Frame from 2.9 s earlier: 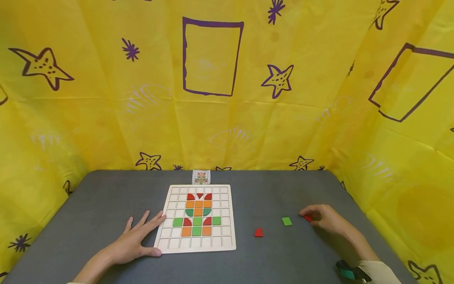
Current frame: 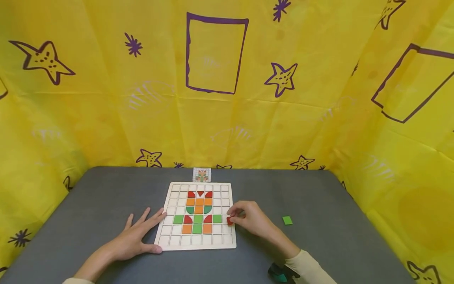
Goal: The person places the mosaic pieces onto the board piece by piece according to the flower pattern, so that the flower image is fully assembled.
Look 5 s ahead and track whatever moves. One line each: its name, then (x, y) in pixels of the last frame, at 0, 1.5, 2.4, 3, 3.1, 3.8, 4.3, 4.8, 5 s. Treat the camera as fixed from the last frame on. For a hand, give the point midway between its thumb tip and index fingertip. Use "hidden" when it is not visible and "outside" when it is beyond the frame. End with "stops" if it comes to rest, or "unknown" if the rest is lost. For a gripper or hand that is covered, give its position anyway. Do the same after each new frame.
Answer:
red quarter-circle mosaic tile: (230, 221) (216, 228) stops
red quarter-circle mosaic tile: (260, 231) (260, 231) (260, 231) (259, 232) (259, 231) (257, 224) (251, 223) (246, 216) (240, 214)
right hand: (226, 220) (213, 228) (242, 218) (256, 230) (255, 232) (251, 224) (247, 225) (241, 219) (234, 216)

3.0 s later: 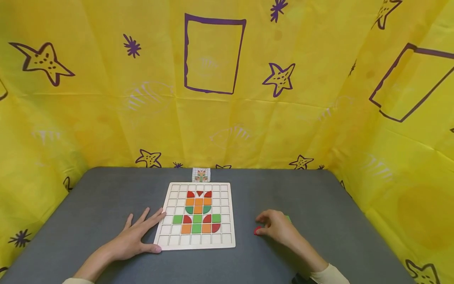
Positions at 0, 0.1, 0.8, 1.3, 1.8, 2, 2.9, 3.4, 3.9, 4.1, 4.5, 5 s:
red quarter-circle mosaic tile: (258, 231) (258, 230) (256, 223) (250, 222) (245, 216) (239, 214) (206, 211) (199, 212) (184, 223) (180, 226) stops
right hand: (254, 230) (254, 231) (250, 224) (246, 224) (240, 218) (233, 215) (202, 212) (193, 212) (177, 224) (173, 226) (169, 228) (170, 228)

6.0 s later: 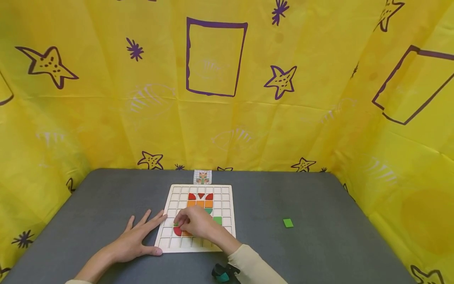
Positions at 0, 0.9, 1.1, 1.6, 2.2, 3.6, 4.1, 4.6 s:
green square mosaic tile: (288, 223) (288, 223) (288, 223) (288, 223) (288, 223) (287, 223) (282, 220) (270, 216)
right hand: (174, 229) (215, 216) (228, 213) (248, 212) (273, 216) (279, 223) (277, 219) (268, 216)

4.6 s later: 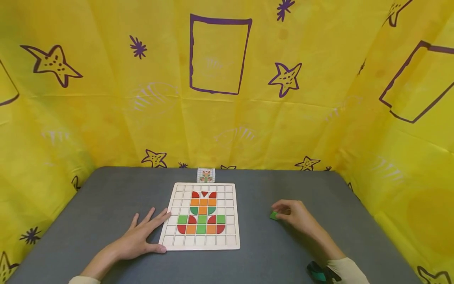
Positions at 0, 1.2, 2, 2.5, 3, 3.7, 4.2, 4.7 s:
green square mosaic tile: (274, 215) (252, 218) (230, 220) (212, 227) (201, 234) (199, 241) (200, 241) hidden
right hand: (271, 215) (249, 215) (226, 218) (207, 227) (197, 234) (193, 239) (193, 239) unknown

